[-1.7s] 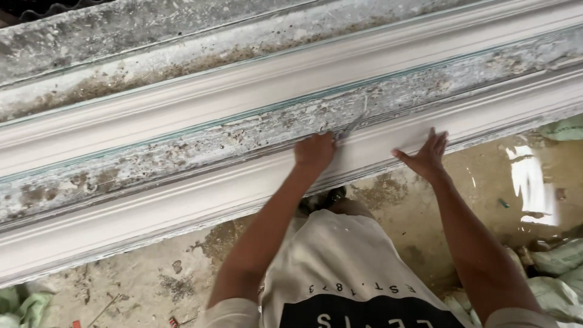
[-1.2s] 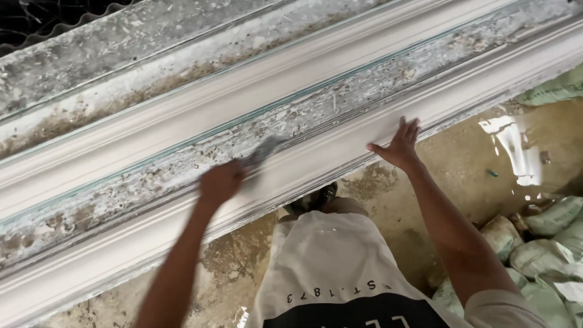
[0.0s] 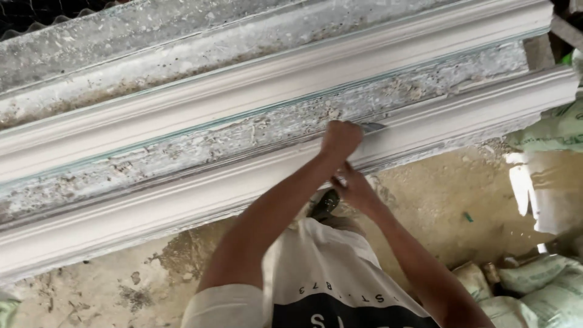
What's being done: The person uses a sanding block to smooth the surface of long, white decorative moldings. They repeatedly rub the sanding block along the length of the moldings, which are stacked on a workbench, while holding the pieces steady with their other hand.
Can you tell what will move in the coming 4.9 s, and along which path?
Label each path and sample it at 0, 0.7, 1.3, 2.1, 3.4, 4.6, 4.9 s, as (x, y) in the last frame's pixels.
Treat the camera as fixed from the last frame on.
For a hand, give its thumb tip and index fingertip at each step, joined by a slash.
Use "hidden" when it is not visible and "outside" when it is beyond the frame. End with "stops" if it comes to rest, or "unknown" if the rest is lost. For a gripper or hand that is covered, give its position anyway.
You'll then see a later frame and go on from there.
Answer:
metal putty knife: (364, 128) (204, 163) (246, 155) (258, 151) (427, 109) (325, 139) (429, 111)
left hand: (344, 138)/(343, 139) (198, 171)/(192, 160) (238, 163)/(234, 158) (250, 162)/(245, 155) (424, 115)/(416, 116) (307, 147)/(319, 135) (409, 122)/(409, 119)
right hand: (327, 183)/(337, 165) (355, 160)/(390, 133) (354, 160)/(389, 133) (352, 160)/(387, 136) (438, 138)/(482, 112) stops

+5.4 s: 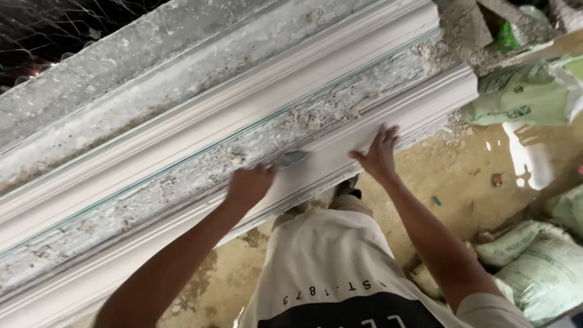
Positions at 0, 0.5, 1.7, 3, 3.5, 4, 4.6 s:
metal putty knife: (281, 163) (304, 152) (352, 127) (433, 78) (430, 62) (421, 65) (333, 165)
left hand: (263, 177)/(272, 162) (291, 165)/(296, 154) (341, 131)/(335, 128) (421, 88)/(420, 81) (426, 67)/(423, 54) (410, 74)/(421, 56) (337, 181)/(321, 159)
right hand: (348, 155)/(386, 124) (403, 136)/(430, 108) (406, 128)/(439, 94) (407, 131)/(441, 96) (406, 132)/(440, 95) (406, 131)/(439, 95) (405, 136)/(410, 120)

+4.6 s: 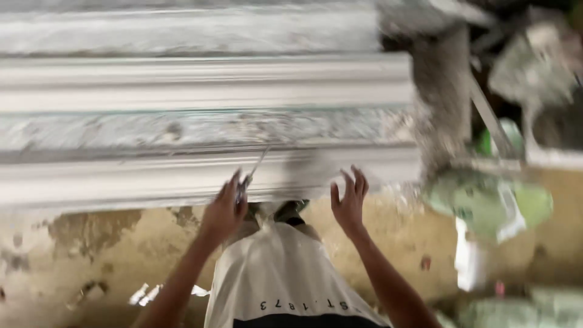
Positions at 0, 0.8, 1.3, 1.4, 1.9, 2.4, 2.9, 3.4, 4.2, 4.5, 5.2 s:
metal putty knife: (248, 180) outside outside outside outside outside outside outside outside outside outside
left hand: (245, 197)/(238, 170) (14, 323)/outside outside outside outside outside outside outside outside outside outside
right hand: (333, 184)/(343, 171) (89, 233)/(87, 233) outside outside outside outside outside outside outside outside outside

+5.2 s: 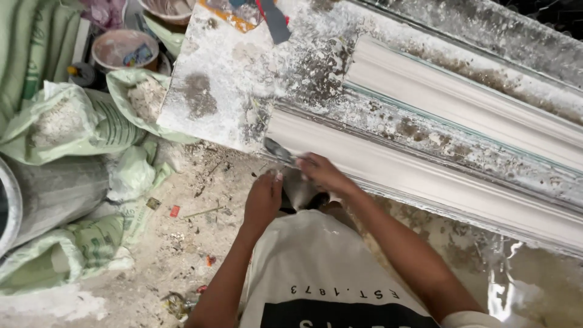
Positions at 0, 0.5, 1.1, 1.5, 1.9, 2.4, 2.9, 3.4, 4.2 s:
metal putty knife: (286, 156) (309, 159) (285, 162) (283, 162) (280, 156) (364, 184) (323, 175) (312, 170) (467, 219)
left hand: (279, 175)/(276, 175) (294, 194)/(288, 201) (284, 186)/(287, 191) (269, 169)/(279, 152) (267, 154)/(275, 149) (353, 179)/(357, 179) (309, 171)/(322, 170) (294, 161)/(311, 165) (454, 213)/(451, 213)
right hand: (297, 159)/(294, 159) (324, 163)/(321, 167) (300, 213)/(298, 187) (357, 202)/(375, 201) (351, 195)/(372, 193) (359, 198)/(376, 197) (351, 198)/(362, 194) (377, 199)/(380, 198) (426, 220)/(422, 214)

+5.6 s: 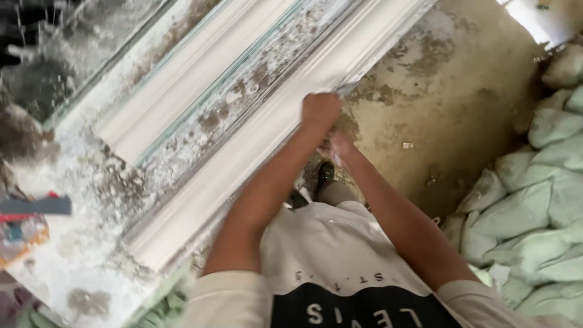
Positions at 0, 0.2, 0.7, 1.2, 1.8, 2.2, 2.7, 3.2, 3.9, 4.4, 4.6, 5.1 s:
metal putty knife: (341, 92) (347, 89) (308, 126) (367, 61) (385, 42) (344, 92) outside (350, 69) (415, 3) outside outside (430, 2)
left hand: (331, 109)/(329, 110) (335, 105)/(334, 106) (299, 141)/(297, 130) (355, 71)/(361, 59) (373, 57)/(375, 52) (333, 107)/(338, 92) (415, 21)/(414, 20) (348, 75)/(335, 82) (420, 3)/(401, 23) outside outside (422, 11)/(417, 9)
right hand: (328, 124)/(317, 125) (337, 126)/(329, 128) (374, 84)/(369, 85) (408, 35)/(398, 42) (394, 55)/(402, 32) (395, 52)/(402, 40) (397, 61)/(394, 51) (410, 33)/(408, 34) outside outside outside outside

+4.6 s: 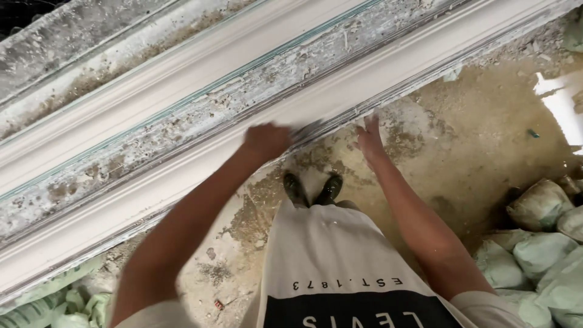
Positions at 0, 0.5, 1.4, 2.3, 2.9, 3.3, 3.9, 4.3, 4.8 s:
metal putty knife: (296, 137) (292, 150) (216, 187) (367, 105) (426, 76) (385, 97) (434, 63) (358, 105) (510, 32)
left hand: (297, 138)/(283, 141) (279, 157)/(280, 152) (190, 202)/(212, 187) (353, 109)/(350, 112) (405, 92)/(405, 91) (381, 100)/(368, 102) (426, 67)/(408, 76) (359, 105)/(343, 111) (498, 41)/(483, 49)
right hand: (360, 125)/(382, 113) (354, 130)/(369, 113) (356, 129)/(372, 110) (352, 132)/(377, 118) (354, 133)/(353, 124) (431, 92)/(453, 76) (434, 87)/(448, 70) (435, 90)/(446, 67) (458, 92)/(456, 73)

